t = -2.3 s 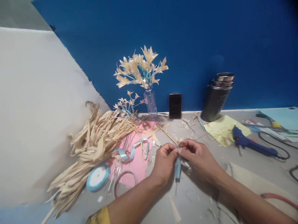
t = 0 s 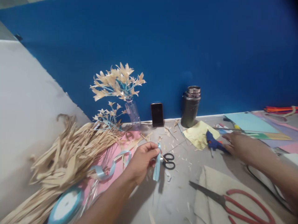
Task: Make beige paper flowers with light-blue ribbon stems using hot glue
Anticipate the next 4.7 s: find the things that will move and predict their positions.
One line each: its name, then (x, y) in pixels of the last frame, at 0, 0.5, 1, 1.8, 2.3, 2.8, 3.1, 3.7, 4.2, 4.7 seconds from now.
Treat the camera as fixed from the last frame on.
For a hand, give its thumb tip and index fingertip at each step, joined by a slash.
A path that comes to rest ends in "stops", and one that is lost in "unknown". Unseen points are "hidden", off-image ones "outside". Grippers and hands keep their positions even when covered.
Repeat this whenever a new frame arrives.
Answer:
beige flower with light-blue ribbon stem: (158, 158) (187, 134) (186, 135) (193, 138) (193, 138) (193, 138) (193, 138) (193, 137) (202, 134) (208, 137)
dark blue hot glue gun: (216, 144) (216, 141) (237, 130) (223, 138) (223, 137) (225, 137) (225, 137) (223, 137) (213, 145) (214, 148)
left hand: (163, 149)/(159, 150) (189, 131)/(188, 129) (190, 130)/(187, 130) (195, 134)/(194, 135) (197, 133)/(194, 134) (198, 132)/(195, 135) (197, 133)/(195, 135) (197, 131)/(194, 133) (206, 127)/(198, 128) (212, 130)/(204, 132)

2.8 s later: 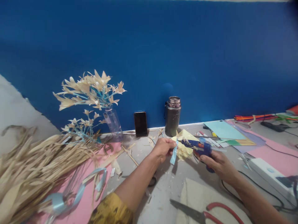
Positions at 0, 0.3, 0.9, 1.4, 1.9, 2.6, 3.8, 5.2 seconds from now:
beige flower with light-blue ribbon stem: (175, 149) (175, 150) (175, 149) (182, 146) (187, 150) (189, 145) (181, 146) (171, 137)
dark blue hot glue gun: (203, 149) (203, 148) (202, 148) (193, 157) (194, 163) stops
left hand: (180, 143)/(176, 146) (179, 144)/(177, 146) (178, 142)/(176, 144) (185, 139)/(179, 139) (190, 142)/(184, 144) (194, 147)/(190, 151) (185, 139)/(178, 143) (174, 132)/(169, 135)
right hand: (199, 155)/(203, 162) (200, 154)/(203, 162) (198, 154)/(197, 157) (195, 150)/(192, 155) (187, 140)/(190, 148) (193, 138)/(190, 143) (187, 150)/(182, 150) (197, 141)/(195, 152)

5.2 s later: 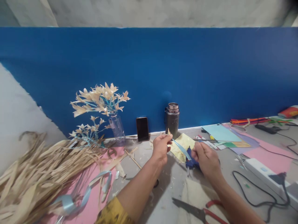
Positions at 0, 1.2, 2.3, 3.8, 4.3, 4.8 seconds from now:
beige flower with light-blue ribbon stem: (171, 139) (182, 144) (183, 145) (177, 141) stops
left hand: (173, 134)/(169, 138) (187, 144)/(185, 147) (190, 148)/(186, 151) (179, 139)/(176, 143) (180, 141)/(176, 141) (180, 142)/(175, 141)
right hand: (195, 143)/(193, 153) (186, 146)/(184, 150) (190, 148)/(186, 151) (182, 151)/(185, 152) (182, 152)/(184, 153) (181, 154)/(184, 159)

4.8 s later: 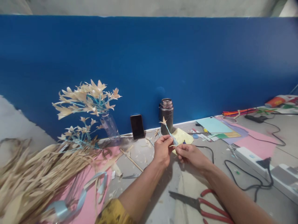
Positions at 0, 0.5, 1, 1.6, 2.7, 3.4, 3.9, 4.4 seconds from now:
beige flower with light-blue ribbon stem: (172, 137) (173, 136) (182, 141) (185, 145) (184, 143) (169, 136) (169, 136) (170, 141)
dark blue hot glue gun: (188, 156) (188, 156) (188, 156) (188, 156) (188, 156) (188, 156) (192, 156) (194, 148)
left hand: (175, 137)/(170, 137) (176, 139)/(172, 138) (184, 145)/(181, 145) (186, 144)/(183, 148) (181, 145)/(180, 148) (168, 141)/(166, 142) (169, 140)/(166, 141) (170, 143)/(167, 144)
right hand: (175, 149)/(179, 154) (175, 149)/(180, 154) (186, 137)/(183, 142) (185, 139)/(188, 145) (184, 141)/(187, 148) (194, 147)/(193, 150) (196, 143)/(196, 147) (195, 148)/(195, 148)

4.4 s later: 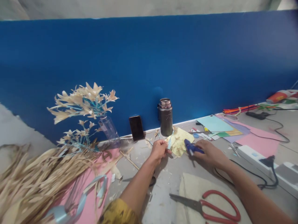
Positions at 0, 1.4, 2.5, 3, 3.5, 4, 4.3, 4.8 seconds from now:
beige flower with light-blue ribbon stem: (170, 141) (171, 140) (171, 138) (186, 142) (191, 145) (193, 145) (191, 140) (189, 140)
dark blue hot glue gun: (194, 147) (190, 142) (190, 146) (192, 155) stops
left hand: (170, 143)/(167, 145) (171, 144)/(169, 146) (170, 142)/(169, 144) (183, 147)/(180, 149) (187, 150)/(186, 152) (194, 153)/(186, 152) (188, 148)/(181, 149) (180, 147)/(182, 150)
right hand: (195, 148)/(195, 148) (191, 144)/(195, 156) (191, 150)/(192, 152) (193, 140)/(190, 141) (196, 137)/(198, 140) (201, 137)/(199, 135) (201, 138)/(198, 133) (192, 140)/(192, 141)

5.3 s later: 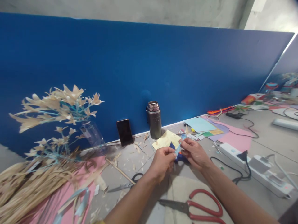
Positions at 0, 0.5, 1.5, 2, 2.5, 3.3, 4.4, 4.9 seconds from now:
beige flower with light-blue ribbon stem: (179, 147) (177, 146) (177, 149) (178, 148) (178, 149) (178, 148) (158, 141) hidden
dark blue hot glue gun: (180, 157) (180, 157) (180, 157) (180, 157) (180, 157) (180, 157) (186, 139) (179, 145)
left hand: (179, 154)/(174, 155) (175, 153)/(172, 154) (175, 153)/(174, 155) (178, 155)/(174, 156) (177, 154)/(175, 155) (175, 156)/(174, 156) (158, 147)/(157, 149) unknown
right hand: (181, 141)/(184, 145) (181, 143)/(181, 141) (178, 145)/(181, 148) (181, 144)/(180, 143) (179, 143)/(184, 149) (179, 142)/(181, 148) (183, 143)/(181, 145) (179, 149)/(178, 157)

